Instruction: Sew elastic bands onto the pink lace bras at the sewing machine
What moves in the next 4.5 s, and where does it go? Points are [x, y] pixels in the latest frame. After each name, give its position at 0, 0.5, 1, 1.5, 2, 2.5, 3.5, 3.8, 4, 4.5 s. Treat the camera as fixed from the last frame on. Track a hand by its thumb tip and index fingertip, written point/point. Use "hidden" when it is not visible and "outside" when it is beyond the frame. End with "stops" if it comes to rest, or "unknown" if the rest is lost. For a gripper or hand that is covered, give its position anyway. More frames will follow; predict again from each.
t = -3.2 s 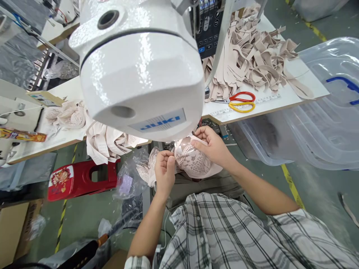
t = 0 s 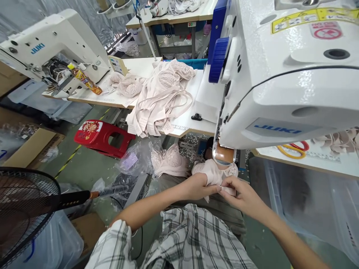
pink lace bra piece with strap: [213, 174] [211, 169] [212, 168] [215, 170] [217, 171] [219, 171] [224, 173] stops
left hand: [219, 189]/[209, 193] [220, 171]/[218, 176] [223, 173]/[220, 177] [224, 179]/[219, 183] [229, 178]/[223, 180] [227, 178]/[223, 180] [233, 179]/[225, 184] stops
right hand: [221, 188]/[223, 189] [230, 178]/[224, 179] [224, 174]/[220, 175] [227, 180]/[228, 184] [228, 181]/[229, 186] [236, 181]/[238, 177] [233, 181]/[231, 185] [233, 181]/[231, 186] [232, 182]/[229, 186] [230, 179]/[224, 183]

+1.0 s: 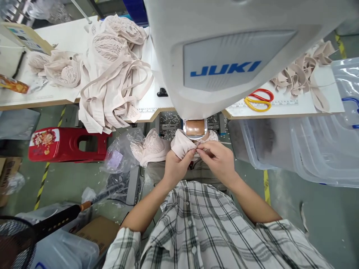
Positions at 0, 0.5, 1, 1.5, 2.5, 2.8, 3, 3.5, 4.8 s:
pink lace bra piece with strap: [185, 146] [188, 148] [190, 148] [193, 147] [197, 148] [196, 147] [196, 148] [195, 147] [183, 134]
left hand: [196, 149]/[196, 153] [198, 154]/[195, 160] [202, 152]/[198, 155] [201, 152]/[198, 156] [206, 152]/[200, 159] [206, 152]/[201, 157] [205, 152]/[201, 157] [205, 151]/[200, 157] [189, 152]/[193, 136]
right hand: [198, 149]/[195, 151] [202, 154]/[204, 158] [203, 155]/[205, 159] [211, 152]/[212, 147] [207, 153]/[207, 157] [207, 153]/[207, 158] [206, 154]/[205, 159] [204, 152]/[200, 157] [203, 129]/[208, 134]

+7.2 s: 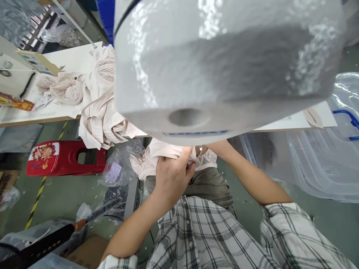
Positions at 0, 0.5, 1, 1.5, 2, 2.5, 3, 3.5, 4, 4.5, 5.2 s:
pink lace bra piece with strap: [177, 152] [179, 154] [179, 153] [184, 154] [209, 166] [198, 169] [197, 166] [195, 167] [194, 166] [191, 170] [188, 168]
red and yellow scissors: [253, 117] [253, 117] [253, 117] [253, 117] [253, 117] [253, 117] [253, 117] [250, 132] [213, 182] [214, 188] [209, 180]
left hand: [190, 159]/[190, 144] [191, 159]/[191, 145] [191, 160]/[190, 143] [198, 168]/[178, 144] [207, 193]/[209, 185] [195, 168]/[193, 177] [194, 163]/[188, 173] [189, 159]/[186, 169] [191, 161]/[191, 172] [183, 164]/[181, 172] [181, 161]/[179, 171]

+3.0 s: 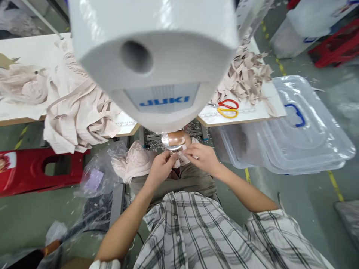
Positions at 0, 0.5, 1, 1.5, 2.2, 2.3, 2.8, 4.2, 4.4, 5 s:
pink lace bra piece with strap: [182, 157] [179, 157] [178, 157] [175, 160] [172, 158] [171, 158] [169, 160] [165, 146] stops
red and yellow scissors: [225, 108] [225, 122] [196, 167] [198, 173] [194, 166] [200, 163] [224, 109] stops
left hand: [178, 153]/[173, 165] [172, 149]/[171, 160] [175, 152]/[176, 162] [167, 154]/[166, 164] [165, 153]/[164, 163] [164, 152]/[163, 162] [181, 165]/[174, 177] [177, 157]/[176, 137] [177, 156]/[174, 135] [177, 154]/[174, 137]
right hand: [190, 147]/[185, 148] [225, 127]/[226, 124] [198, 171]/[195, 162] [201, 178]/[198, 166] [196, 170]/[192, 163] [201, 164]/[199, 158] [186, 163]/[182, 161] [177, 120]/[176, 120] unknown

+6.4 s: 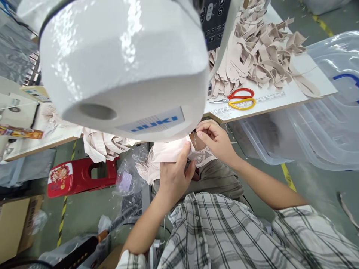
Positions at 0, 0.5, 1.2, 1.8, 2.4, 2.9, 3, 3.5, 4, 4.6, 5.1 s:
pink lace bra piece with strap: [178, 151] [184, 150] [208, 166] [201, 168] [200, 169] [200, 169] [200, 169] [210, 162] [216, 149] [193, 156] [207, 148]
pink lace bra piece: [147, 167] [147, 167] [147, 167] [147, 167] [147, 167] [147, 167] [147, 167] [147, 167] [147, 167] [146, 175] [150, 182]
left hand: [192, 160]/[190, 141] [206, 171]/[185, 153] [207, 176]/[211, 167] [201, 183]/[206, 188] [200, 187]/[204, 191] [199, 188]/[205, 192] [200, 188]/[205, 193] [217, 183]/[199, 159] [200, 166]/[197, 156] [158, 164]/[155, 161] [163, 177]/[165, 186]
right hand: [197, 131]/[197, 133] [196, 151]/[198, 146] [215, 174]/[221, 180] [218, 174]/[218, 177] [211, 177]/[213, 181] [211, 179]/[213, 183] [210, 179]/[213, 184] [220, 172]/[207, 173] [271, 139]/[271, 132] [195, 159]/[194, 144] [171, 189]/[180, 182]

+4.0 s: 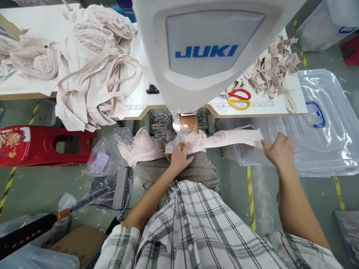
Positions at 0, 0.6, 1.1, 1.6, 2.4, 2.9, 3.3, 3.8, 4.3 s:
pink lace bra piece with strap: [205, 140] [181, 144] [197, 138] [197, 138] hidden hidden hidden hidden hidden
pink lace bra piece: [141, 147] [124, 154] [125, 159] [301, 171] [291, 164] hidden hidden hidden hidden
pink elastic band: hidden hidden hidden hidden [255, 37] [232, 138] [216, 130] [208, 125] [194, 120]
left hand: [187, 153]/[186, 144] [146, 144]/[143, 141] [152, 156]/[152, 165] [215, 149]/[203, 154] [208, 148]/[212, 145] [219, 146]/[211, 161] [216, 143]/[205, 157] [213, 138]/[198, 152] [183, 126]/[185, 120]
right hand: [258, 136]/[257, 131] [184, 147]/[185, 133] [158, 169]/[168, 164] [236, 94]/[235, 99] [244, 52]/[255, 50] [215, 151]/[207, 147] [216, 124]/[208, 134] [212, 120]/[204, 128] [196, 110]/[201, 113]

